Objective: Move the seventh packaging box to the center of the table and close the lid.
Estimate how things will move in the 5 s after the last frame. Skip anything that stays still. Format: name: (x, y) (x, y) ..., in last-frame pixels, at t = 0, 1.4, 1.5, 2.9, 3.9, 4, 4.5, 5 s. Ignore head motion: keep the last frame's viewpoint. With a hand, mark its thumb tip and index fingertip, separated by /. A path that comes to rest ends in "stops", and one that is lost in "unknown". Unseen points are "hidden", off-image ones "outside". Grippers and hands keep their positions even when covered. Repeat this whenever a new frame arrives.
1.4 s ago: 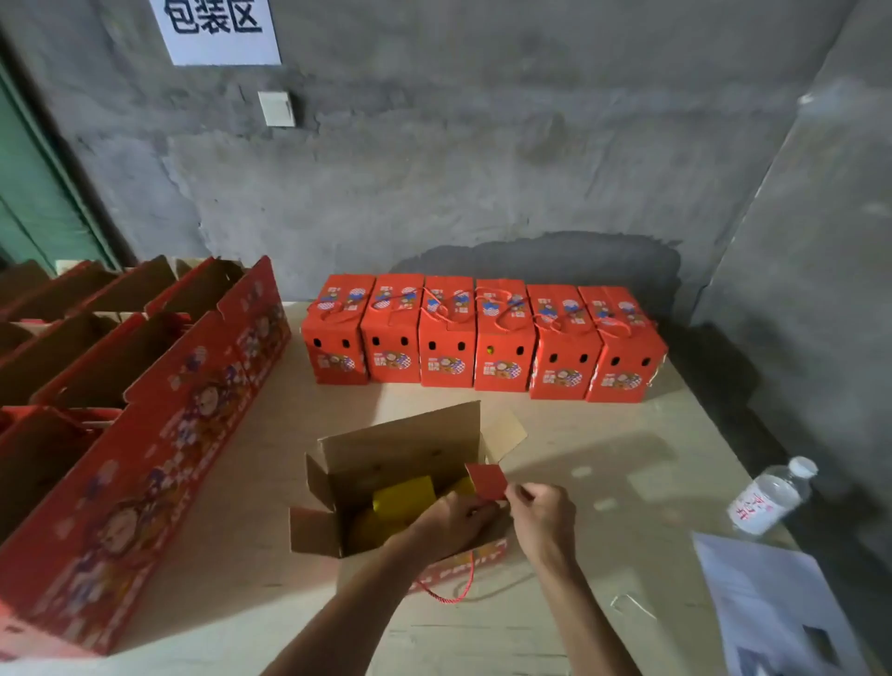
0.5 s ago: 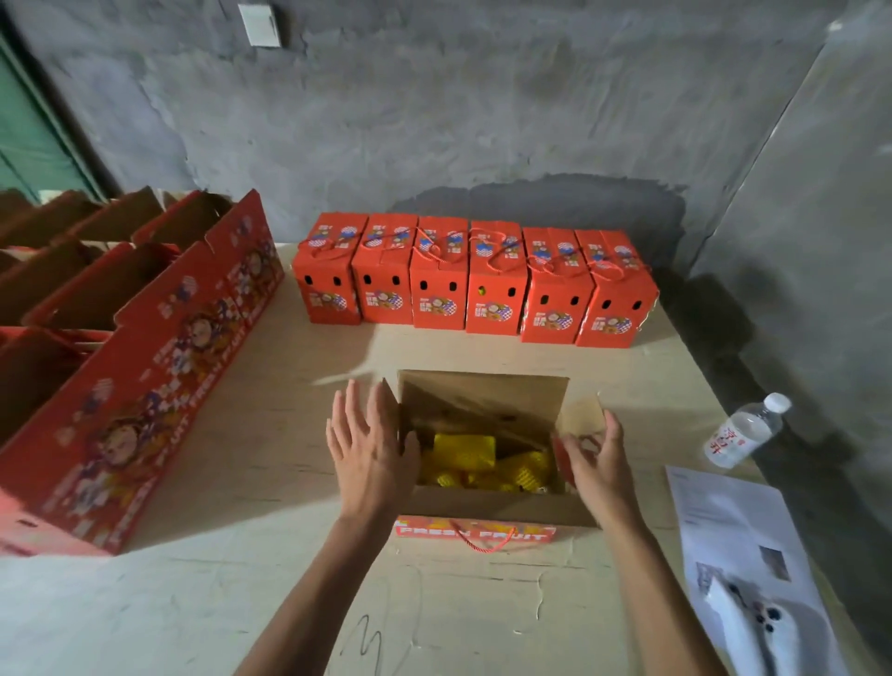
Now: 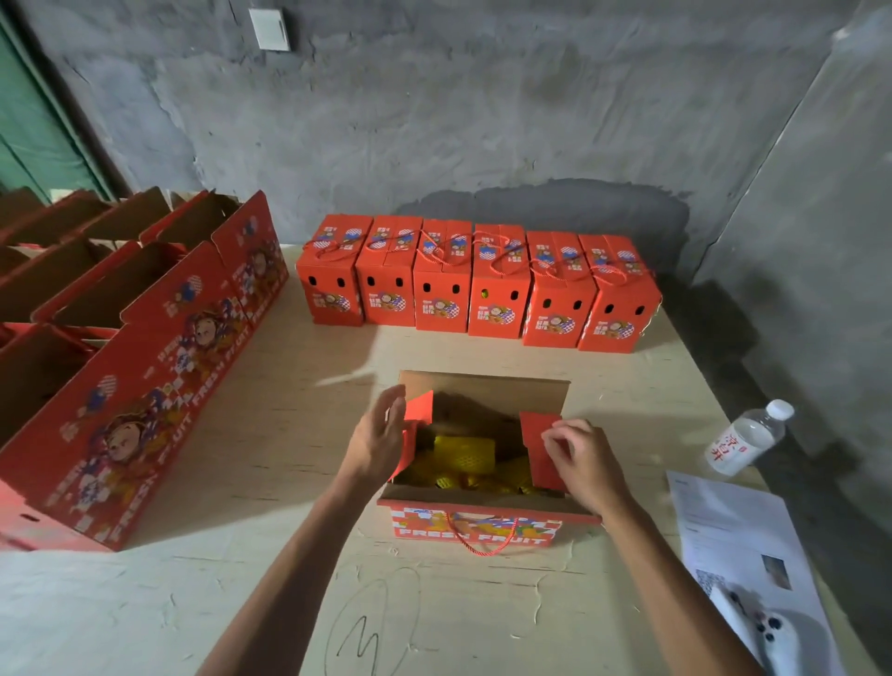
left hand: (404, 401)/(408, 397) (436, 441)/(432, 415) (440, 443)/(436, 414) (411, 436)/(427, 422) (456, 472)/(427, 398) (451, 464)/(426, 395) (448, 436)/(430, 397) (424, 447)/(430, 439)
right hand: (549, 444)/(546, 436) (524, 449)/(537, 419) (524, 451)/(538, 418) (552, 456)/(549, 432) (551, 457)/(547, 437) (550, 458)/(546, 438) (546, 453)/(546, 438) (555, 459)/(549, 440)

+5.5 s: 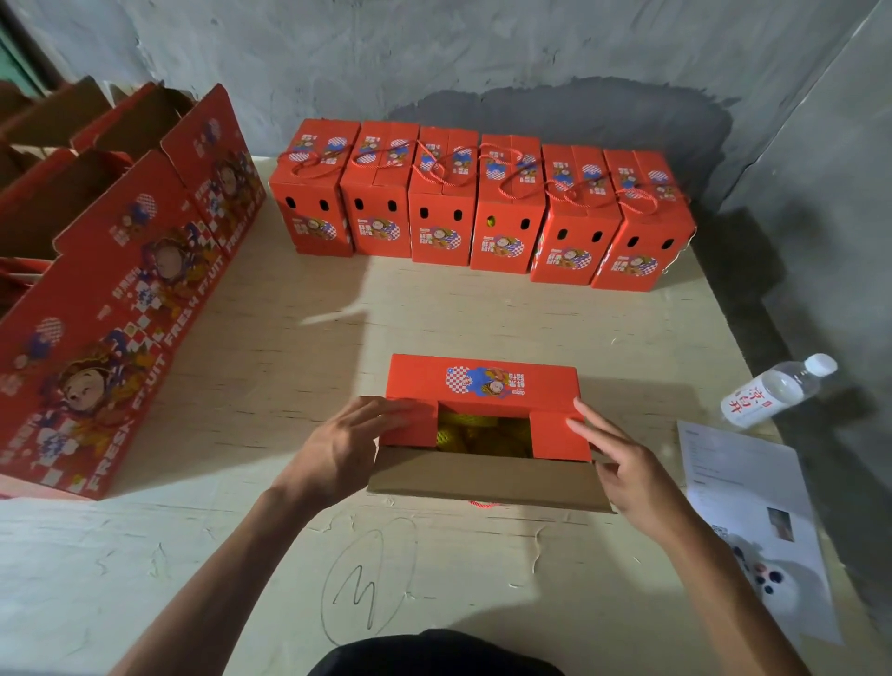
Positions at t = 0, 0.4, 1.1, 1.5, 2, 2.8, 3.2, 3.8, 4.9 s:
red cardboard fruit box with rope handles: (484, 429) (486, 426) (483, 420) (484, 421) (485, 417) (484, 421) (484, 421) (484, 423) (448, 458)
left hand: (387, 425)/(415, 415) (412, 422)/(389, 370) (437, 403)/(434, 394) (432, 398)/(429, 399) (449, 401)/(445, 403) (430, 388)/(406, 381) (422, 393)/(411, 383) (407, 388)/(411, 394) (449, 467)/(408, 466)
right hand: (602, 463)/(565, 420) (585, 423)/(580, 416) (536, 396)/(541, 410) (536, 395)/(543, 414) (499, 389)/(508, 403) (542, 400)/(576, 393) (553, 400)/(566, 391) (572, 405)/(570, 395) (542, 435)/(561, 467)

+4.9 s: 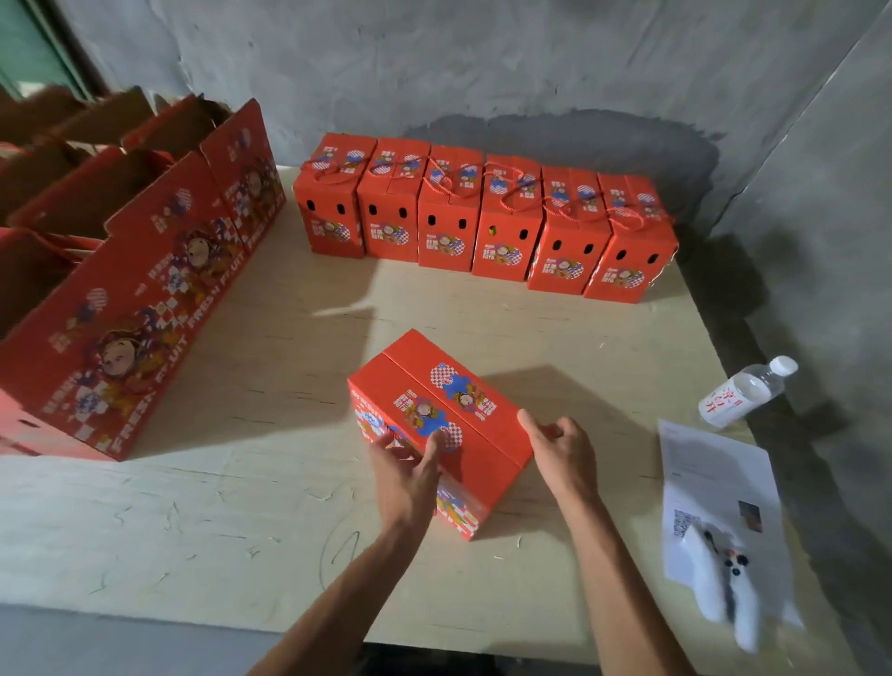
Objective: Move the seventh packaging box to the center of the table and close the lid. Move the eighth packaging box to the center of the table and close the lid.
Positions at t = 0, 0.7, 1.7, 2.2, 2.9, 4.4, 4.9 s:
red cardboard fruit box with rope handles: (440, 426) (400, 435) (308, 362) (242, 245) (255, 192) (280, 179) (280, 179)
red cardboard fruit box with rope handles: (77, 346) (77, 346) (77, 346) (77, 346) (77, 346) (77, 346) (103, 369)
left hand: (441, 430)/(404, 434) (344, 342)/(365, 371) (203, 234)/(229, 203) (151, 124)/(174, 93) (204, 84)/(213, 63) (168, 153)/(178, 119) (88, 303)/(73, 288)
right hand: (525, 411)/(541, 440) (403, 377)/(409, 383) (230, 217)/(228, 238) (166, 98)/(161, 110) (212, 63)/(201, 66) (192, 138)/(179, 144) (71, 268)/(96, 277)

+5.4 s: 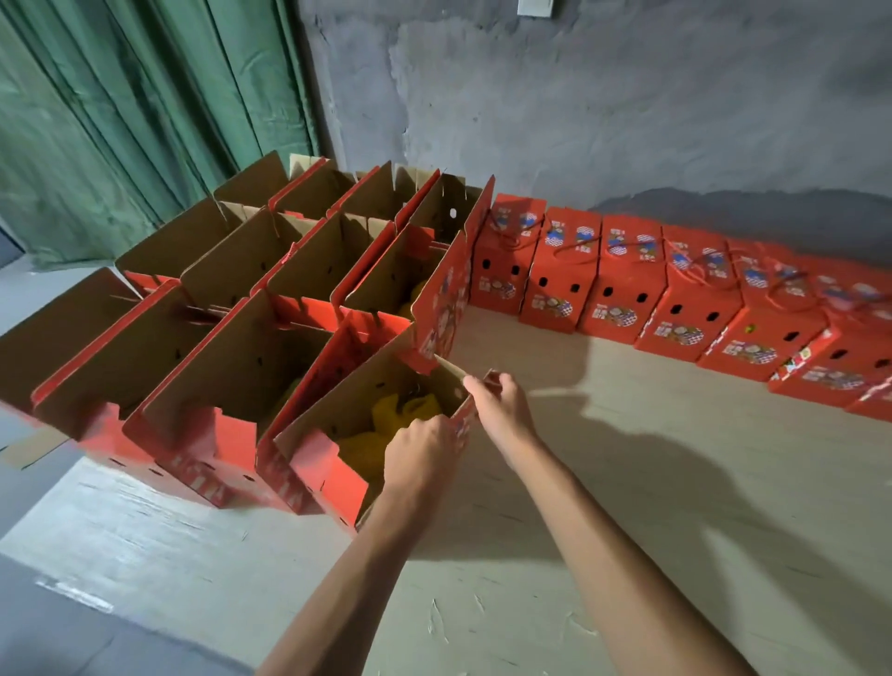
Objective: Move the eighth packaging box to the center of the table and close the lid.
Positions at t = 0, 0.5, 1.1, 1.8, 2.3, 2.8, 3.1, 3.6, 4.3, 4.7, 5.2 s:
red cardboard fruit box with rope handles: (379, 439) (542, 486) (743, 554) (713, 552) (693, 548) (699, 561) (695, 557) (693, 559) (689, 561) (688, 560) (695, 574)
left hand: (452, 431)/(441, 433) (701, 608)/(698, 557) outside (772, 574)/(795, 569) (771, 568)/(733, 472) (845, 592)/(771, 525) (845, 589)/(756, 519) (810, 576)/(769, 521) (807, 593)/(792, 563) (809, 624)/(788, 508) (834, 587)/(801, 529)
right hand: (470, 376)/(480, 380) (738, 538)/(736, 517) outside outside outside outside outside outside outside outside outside

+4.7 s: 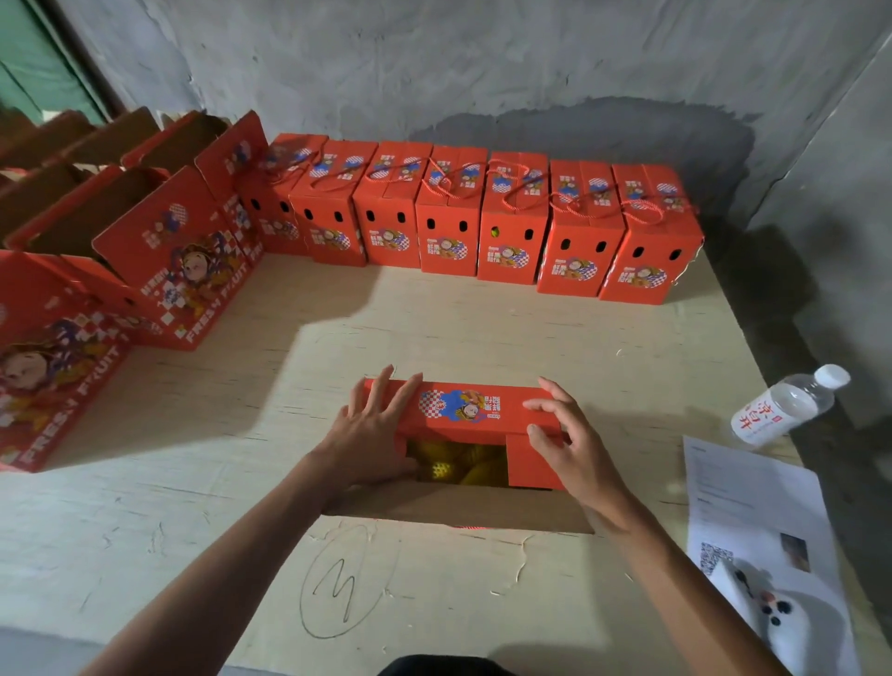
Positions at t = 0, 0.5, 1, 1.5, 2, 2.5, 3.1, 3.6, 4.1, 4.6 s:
left hand: (426, 467)/(419, 373) (425, 428)/(421, 387) (342, 480)/(377, 459) (378, 441)/(340, 398) (426, 431)/(425, 427) (430, 430)/(426, 433) (410, 419)/(402, 427) (382, 411)/(385, 413) (384, 413)/(386, 414) (380, 403)/(387, 413)
right hand: (533, 428)/(526, 409) (534, 430)/(527, 410) (573, 459)/(545, 443) (563, 451)/(568, 426) (498, 432)/(502, 426) (501, 427)/(505, 430) (518, 420)/(536, 433) (534, 420)/(539, 420) (540, 421)/(538, 413) (557, 440)/(540, 420)

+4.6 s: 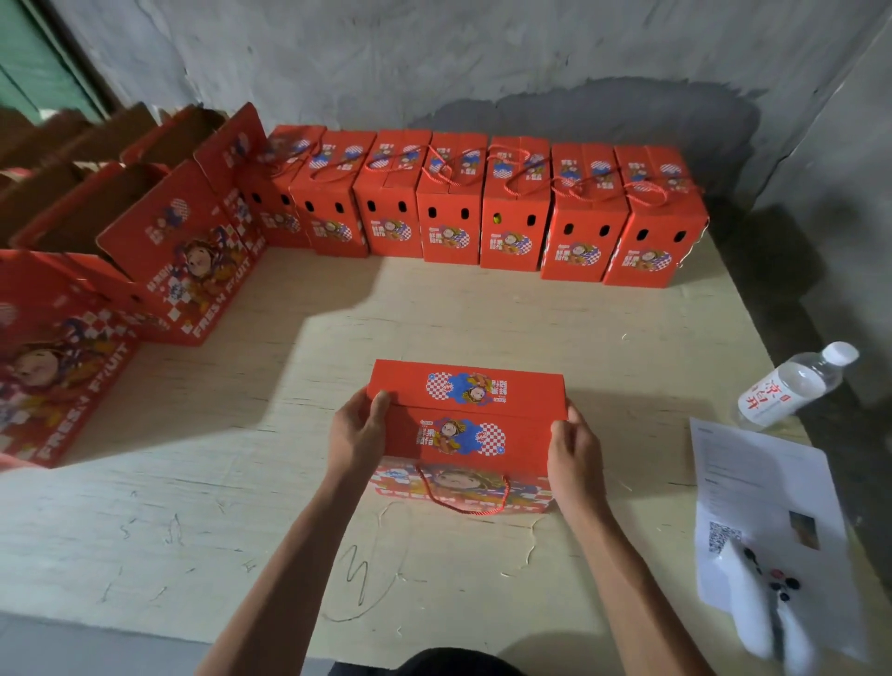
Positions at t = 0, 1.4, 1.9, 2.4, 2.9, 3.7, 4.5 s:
red cardboard fruit box with rope handles: (467, 435) (428, 446) (436, 452) (529, 376) (663, 295) (691, 268) (688, 271)
left hand: (387, 391)/(394, 401) (371, 362)/(380, 384) (403, 327)/(428, 327) (527, 293)/(506, 235) (615, 309)/(622, 259) (655, 298)/(662, 275) (658, 296)/(664, 276)
right hand: (563, 423)/(546, 404) (469, 411)/(477, 405) (411, 341)/(410, 357) (518, 240)/(531, 258) (672, 172)/(676, 193) (690, 178)/(695, 187) (709, 190)/(701, 203)

